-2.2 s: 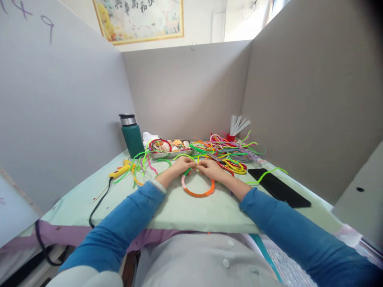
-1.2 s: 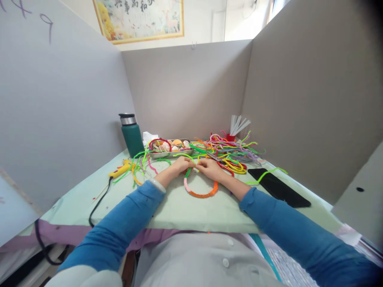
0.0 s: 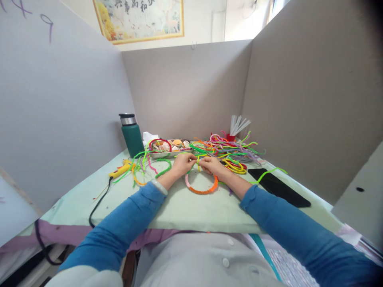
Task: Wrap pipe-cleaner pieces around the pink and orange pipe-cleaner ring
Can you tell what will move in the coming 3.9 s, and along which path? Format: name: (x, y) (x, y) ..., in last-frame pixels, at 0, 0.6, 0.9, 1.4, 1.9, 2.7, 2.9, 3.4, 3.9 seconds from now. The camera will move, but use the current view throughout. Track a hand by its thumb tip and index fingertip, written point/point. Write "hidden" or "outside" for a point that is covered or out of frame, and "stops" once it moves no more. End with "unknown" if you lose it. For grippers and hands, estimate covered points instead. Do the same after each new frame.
left hand: (196, 161)/(197, 160) (195, 162)/(197, 161) (196, 163)/(197, 161) (199, 164)/(197, 163) (200, 164)/(197, 165) (200, 166)/(196, 167) stops

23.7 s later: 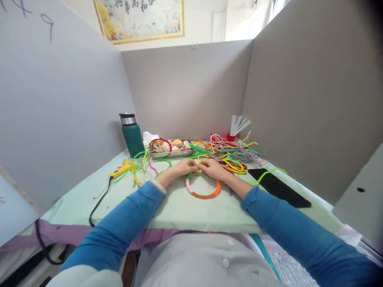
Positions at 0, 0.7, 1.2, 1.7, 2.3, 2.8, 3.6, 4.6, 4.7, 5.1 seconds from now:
left hand: (201, 169)/(198, 170) (201, 168)/(199, 169) (201, 165)/(197, 170) (200, 165)/(196, 171) (201, 165)/(198, 171) (202, 164)/(198, 170) (200, 168)/(198, 168) (196, 165)/(199, 160) stops

